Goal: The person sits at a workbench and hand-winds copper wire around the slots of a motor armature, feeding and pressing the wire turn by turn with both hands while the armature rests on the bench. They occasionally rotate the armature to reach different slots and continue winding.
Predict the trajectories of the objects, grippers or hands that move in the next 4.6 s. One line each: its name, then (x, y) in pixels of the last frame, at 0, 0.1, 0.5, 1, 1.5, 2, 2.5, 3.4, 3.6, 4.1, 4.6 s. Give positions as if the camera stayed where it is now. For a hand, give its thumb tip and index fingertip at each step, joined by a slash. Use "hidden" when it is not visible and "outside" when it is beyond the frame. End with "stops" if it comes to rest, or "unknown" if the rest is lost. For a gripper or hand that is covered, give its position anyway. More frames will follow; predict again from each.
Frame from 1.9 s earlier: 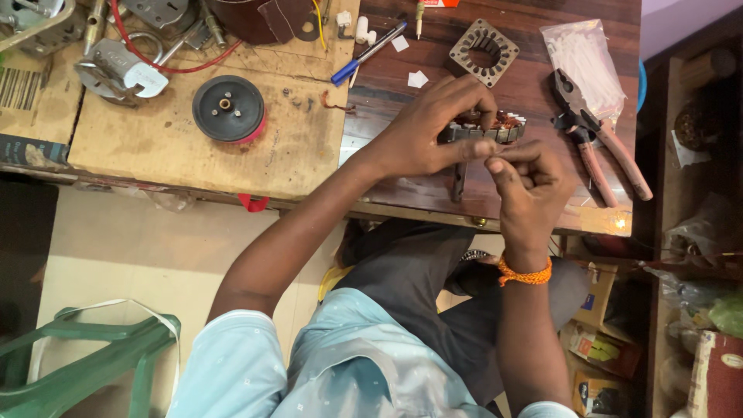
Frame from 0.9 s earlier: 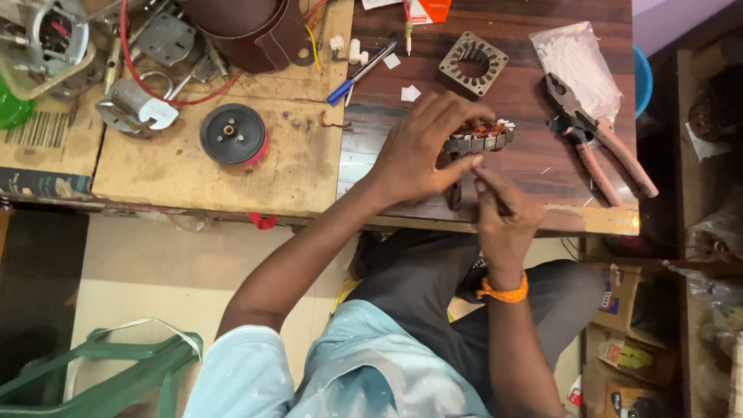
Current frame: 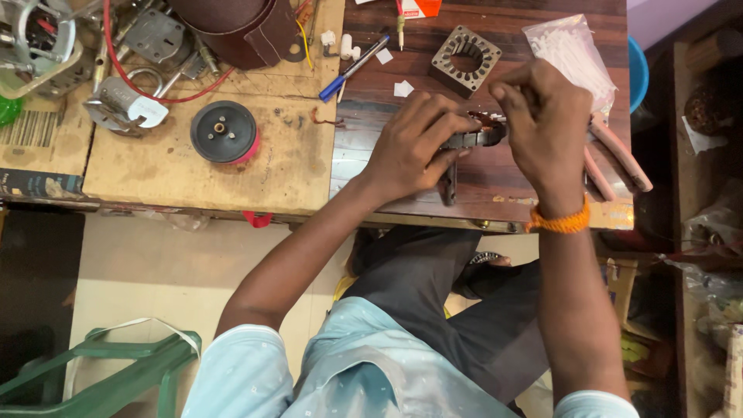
copper-wound motor armature with shaft: (467, 138) (464, 137) (464, 135) (459, 132) (431, 127) (460, 143) (466, 136) (472, 132) (470, 130) (457, 135) (468, 131)
left hand: (466, 153)/(472, 121) (474, 148)/(469, 99) (473, 117)/(478, 103) (446, 138)/(452, 112) (431, 127)/(432, 115) (448, 151)/(457, 126) (477, 152)/(470, 116) (458, 148)/(475, 118) (469, 147)/(471, 105) (460, 122)/(463, 112) (459, 136)/(457, 119)
right hand: (502, 86)/(507, 90) (491, 75)/(499, 78) (484, 94)/(498, 94) (452, 182)/(446, 170) (445, 164)/(451, 149) (481, 139)/(488, 127) (491, 115)/(500, 112) (516, 119)/(524, 121) (501, 94)/(511, 100) (476, 124)/(486, 117) (463, 153)/(470, 149)

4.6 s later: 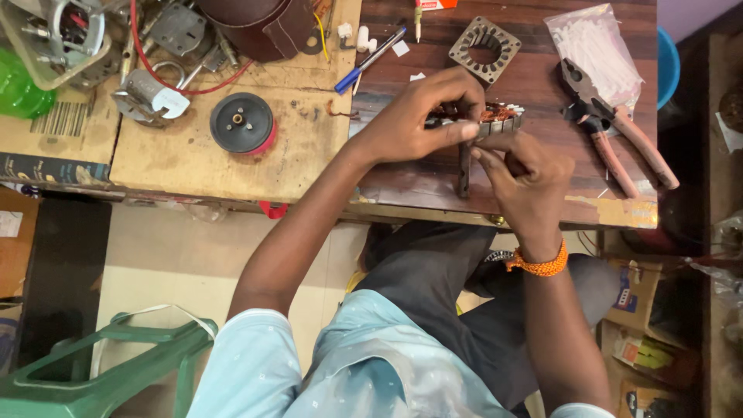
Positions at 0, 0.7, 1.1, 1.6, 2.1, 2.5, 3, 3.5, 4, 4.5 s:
left hand: (474, 131)/(472, 114) (475, 135)/(473, 113) (488, 144)/(498, 113) (486, 145)/(482, 115) (481, 111)/(488, 102) (475, 120)/(475, 109) (489, 143)/(474, 112) (494, 126)/(478, 83) (499, 113)/(500, 103) (465, 129)/(470, 119)
right hand: (478, 148)/(485, 144) (479, 152)/(487, 150) (527, 158)/(535, 162) (521, 97)/(524, 105) (498, 105)/(510, 103) (478, 152)/(483, 146) (528, 149)/(529, 149) (507, 89)/(512, 90) (499, 93)/(511, 95) (477, 141)/(486, 139)

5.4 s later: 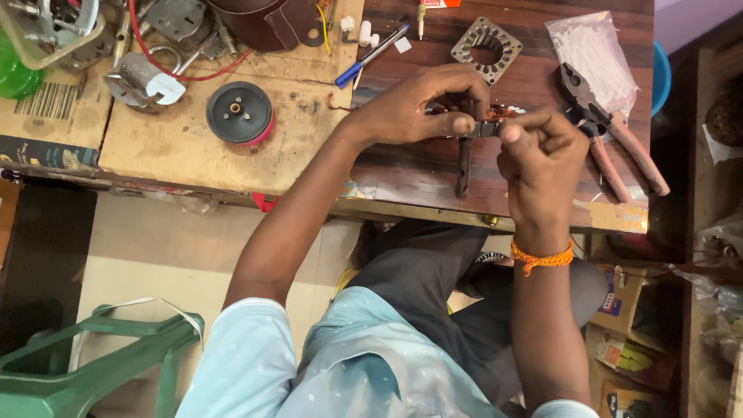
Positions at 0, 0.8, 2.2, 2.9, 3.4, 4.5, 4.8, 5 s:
left hand: (475, 135)/(476, 114) (483, 139)/(478, 115) (497, 104)/(502, 92) (487, 150)/(486, 109) (483, 144)/(485, 111) (478, 119)/(479, 112) (486, 152)/(475, 113) (490, 146)/(477, 113)
right hand: (506, 127)/(509, 133) (507, 160)/(511, 167) (505, 81)/(514, 81) (488, 167)/(493, 165) (524, 119)/(534, 123) (481, 146)/(486, 142) (484, 166)/(493, 168) (517, 164)/(523, 162)

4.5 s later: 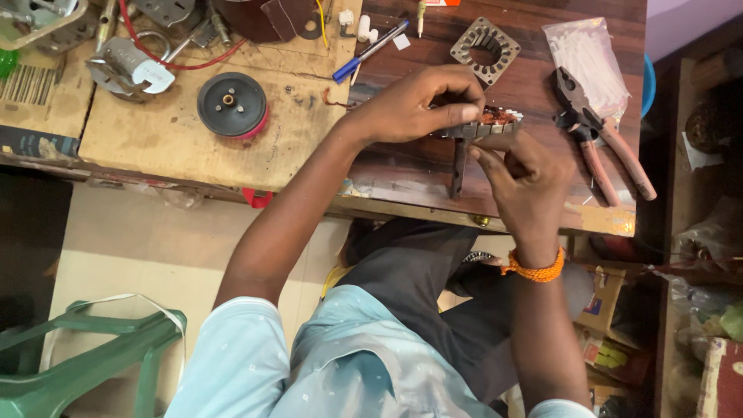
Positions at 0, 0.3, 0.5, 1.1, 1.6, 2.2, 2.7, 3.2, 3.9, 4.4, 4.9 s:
left hand: (476, 120)/(477, 114) (484, 154)/(474, 114) (487, 148)/(477, 114) (499, 127)/(486, 90) (479, 122)/(481, 112) (486, 148)/(477, 116) (486, 148)/(477, 107) (483, 119)/(489, 107) (492, 147)/(482, 112) (479, 150)/(472, 109) (474, 120)/(482, 108)
right hand: (478, 147)/(484, 143) (479, 167)/(488, 169) (512, 166)/(518, 165) (509, 94)/(514, 95) (485, 132)/(500, 128) (518, 163)/(524, 165) (508, 103)/(509, 107) (496, 105)/(513, 111) (499, 166)/(505, 164) (500, 112)/(512, 111) (485, 116)/(502, 119)

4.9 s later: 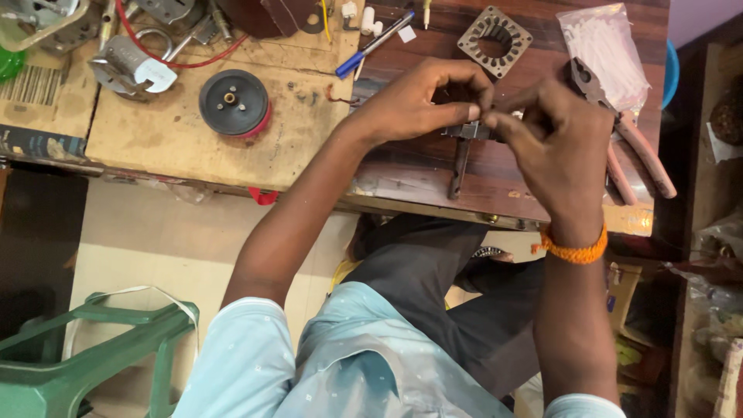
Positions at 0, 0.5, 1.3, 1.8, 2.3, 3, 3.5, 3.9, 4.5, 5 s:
copper-wound motor armature with shaft: (470, 129) (478, 129) (481, 131) (479, 130) (480, 128) (483, 132) (483, 132) (482, 131) (489, 135) (484, 127)
left hand: (480, 116)/(488, 104) (475, 144)/(473, 113) (483, 146)/(478, 106) (493, 109)/(501, 93) (478, 122)/(482, 114) (483, 148)/(484, 110) (507, 104)/(514, 83) (477, 124)/(482, 116) (490, 152)/(484, 115) (500, 136)/(495, 83)
right hand: (491, 113)/(509, 115) (476, 164)/(484, 159) (521, 100)/(532, 110) (501, 82)/(515, 86) (481, 148)/(494, 149) (530, 127)/(539, 135) (513, 71)/(525, 76) (482, 154)/(493, 152) (543, 153)/(546, 152) (515, 93)/(522, 89)

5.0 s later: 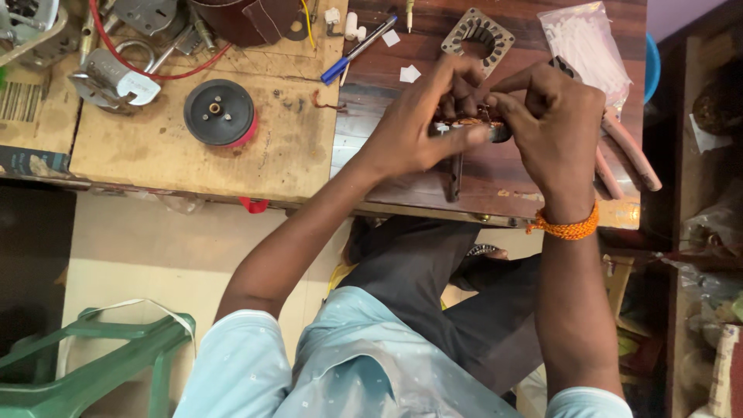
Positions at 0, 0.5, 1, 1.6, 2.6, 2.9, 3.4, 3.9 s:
copper-wound motor armature with shaft: (468, 128) (460, 136) (471, 134) (467, 135) (452, 138) (456, 136) (468, 137) (466, 139)
left hand: (483, 136)/(476, 84) (468, 125)/(474, 116) (478, 162)/(469, 119) (469, 150)/(468, 115) (455, 132)/(465, 121) (449, 131)/(459, 122) (458, 133)/(465, 123) (457, 172)/(469, 128)
right hand: (497, 93)/(504, 88) (480, 133)/(495, 130) (477, 160)/(488, 159) (509, 129)/(519, 131) (472, 135)/(487, 128) (480, 141)/(489, 137) (474, 161)/(483, 162) (460, 190)/(459, 180)

